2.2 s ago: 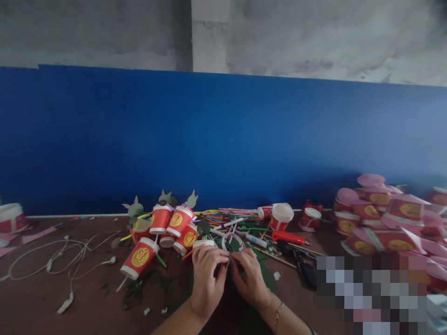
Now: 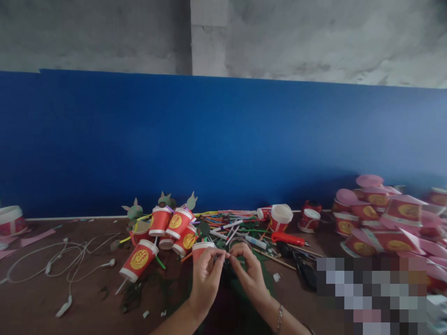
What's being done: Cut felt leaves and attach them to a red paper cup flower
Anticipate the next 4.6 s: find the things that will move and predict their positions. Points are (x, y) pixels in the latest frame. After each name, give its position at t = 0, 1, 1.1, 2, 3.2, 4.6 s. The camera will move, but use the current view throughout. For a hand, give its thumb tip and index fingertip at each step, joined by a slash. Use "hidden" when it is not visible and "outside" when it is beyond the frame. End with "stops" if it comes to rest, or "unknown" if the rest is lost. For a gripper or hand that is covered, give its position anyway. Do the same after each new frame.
left hand: (224, 257)/(227, 255) (219, 256)/(226, 257) (219, 256)/(226, 257) (220, 252)/(225, 254) (218, 245)/(223, 249) (219, 245)/(225, 246)
right hand: (233, 257)/(233, 261) (230, 259)/(230, 265) (230, 259)/(230, 265) (229, 259)/(227, 263) (231, 258)/(230, 246) (233, 262)/(233, 268)

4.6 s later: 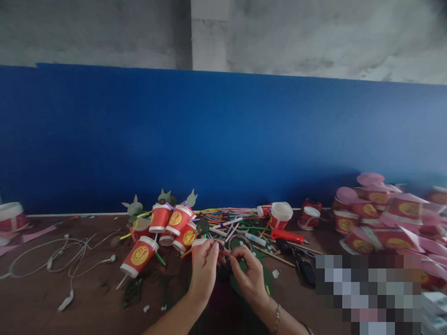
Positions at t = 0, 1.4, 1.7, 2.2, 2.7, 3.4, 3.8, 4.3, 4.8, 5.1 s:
red paper cup with round green felt top: (199, 252) (198, 252) (198, 252) (198, 249) (199, 250) (205, 254) (214, 258) stops
small green felt leaf: (226, 251) (226, 252) (227, 251) (228, 250) (228, 250) (239, 234) (231, 223) (226, 224) stops
left hand: (219, 242)/(225, 243) (221, 246)/(225, 250) (217, 244)/(223, 246) (224, 253)/(232, 252) (224, 252)/(232, 250) (219, 255)/(225, 254) (225, 267)/(235, 267) stops
right hand: (232, 258)/(233, 264) (228, 254)/(228, 259) (234, 249)/(234, 256) (231, 255)/(230, 249) (231, 256)/(229, 250) (241, 238)/(241, 238) (231, 217)/(232, 219) (227, 221)/(227, 222) (226, 222)/(225, 222) (225, 224)/(225, 223)

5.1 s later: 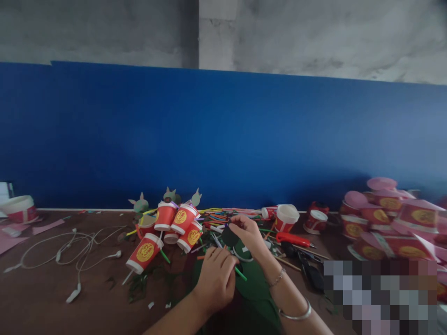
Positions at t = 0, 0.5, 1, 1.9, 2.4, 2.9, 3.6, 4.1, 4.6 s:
small green felt leaf: (228, 225) (227, 226) (209, 214) hidden hidden hidden hidden hidden hidden
left hand: (231, 267)/(239, 267) (230, 268)/(238, 267) (214, 243)/(219, 238) (214, 241)/(215, 239) (216, 244)/(219, 243) (216, 245)/(220, 245) (219, 252)/(225, 238) (217, 252)/(224, 250) (222, 258)/(228, 260)
right hand: (230, 225)/(230, 223) (229, 226)/(230, 218) (234, 235)/(234, 241) (233, 272)/(226, 269) (229, 268)/(223, 263) unknown

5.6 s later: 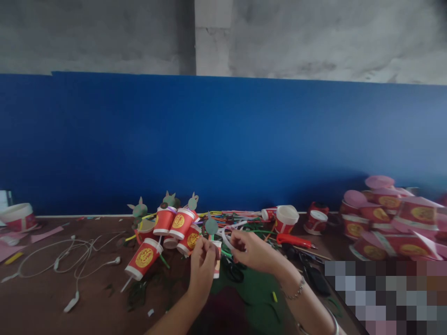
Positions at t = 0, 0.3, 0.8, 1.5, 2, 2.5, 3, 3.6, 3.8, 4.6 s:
roll of white tape: (233, 238) (232, 240) (233, 239) (233, 239) (234, 239) (234, 240) (235, 240) hidden hidden (253, 253)
small green felt leaf: hidden hidden hidden hidden hidden hidden hidden hidden (221, 235) (212, 243)
left hand: (215, 244)/(210, 254) (224, 248)/(220, 244) (226, 249)/(223, 251) (224, 252)/(223, 251) (224, 253)/(222, 249) (224, 250)/(225, 255) (222, 252)/(224, 254) (214, 245)/(220, 249) (206, 238)/(217, 245) (202, 231)/(212, 228)
right hand: (234, 249)/(235, 251) (236, 253)/(234, 254) (237, 252)/(232, 252) (237, 252)/(231, 255) (238, 250)/(230, 255) (232, 246)/(228, 252) (228, 247)/(227, 253) (244, 247)/(241, 250) (230, 238)/(228, 243) (218, 248)/(217, 247)

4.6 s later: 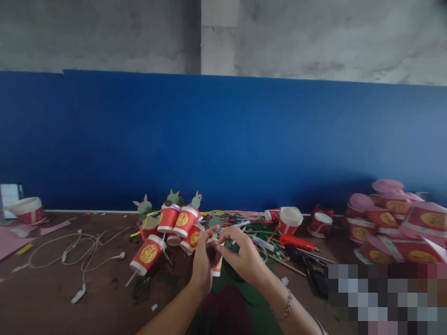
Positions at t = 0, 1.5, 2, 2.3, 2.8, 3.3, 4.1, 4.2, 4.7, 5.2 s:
small green felt leaf: (216, 242) (224, 240) (224, 239) (224, 239) (226, 243) (227, 241) stops
left hand: (205, 229)/(216, 227) (221, 239)/(222, 241) (226, 243)/(228, 246) (226, 243)/(228, 246) (224, 241)/(226, 244) (228, 244)/(228, 251) (223, 241)/(224, 245) stops
right hand: (222, 247)/(220, 246) (231, 249)/(229, 253) (232, 249)/(230, 254) (232, 247)/(229, 251) (228, 251)/(228, 256) (234, 249)/(232, 252) (228, 242)/(227, 249) (227, 242)/(227, 249) (227, 242)/(226, 249) (240, 250)/(229, 243)

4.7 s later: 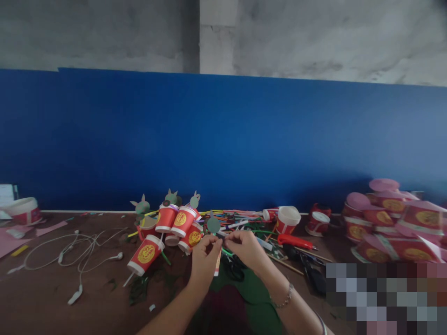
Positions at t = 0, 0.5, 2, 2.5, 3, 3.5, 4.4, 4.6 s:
red paper cup with round green felt top: (214, 255) (213, 252) (218, 259) (218, 258) (218, 259) (217, 256) (206, 247) (206, 246)
small green felt leaf: (223, 239) (226, 238) (235, 225) (234, 225) (233, 227) (233, 225) hidden hidden
left hand: (221, 241)/(222, 245) (221, 243)/(222, 247) (227, 263)/(243, 260) (227, 263)/(242, 260) (229, 265)/(245, 263) (227, 261)/(240, 259) (209, 242)/(220, 236) (209, 243)/(221, 236)
right hand: (226, 242)/(225, 248) (239, 249)/(227, 243) (237, 223)/(237, 224) (237, 224)/(236, 224) (235, 228)/(235, 220) (237, 227)/(234, 215) (223, 276)/(219, 269) (218, 275)/(215, 266)

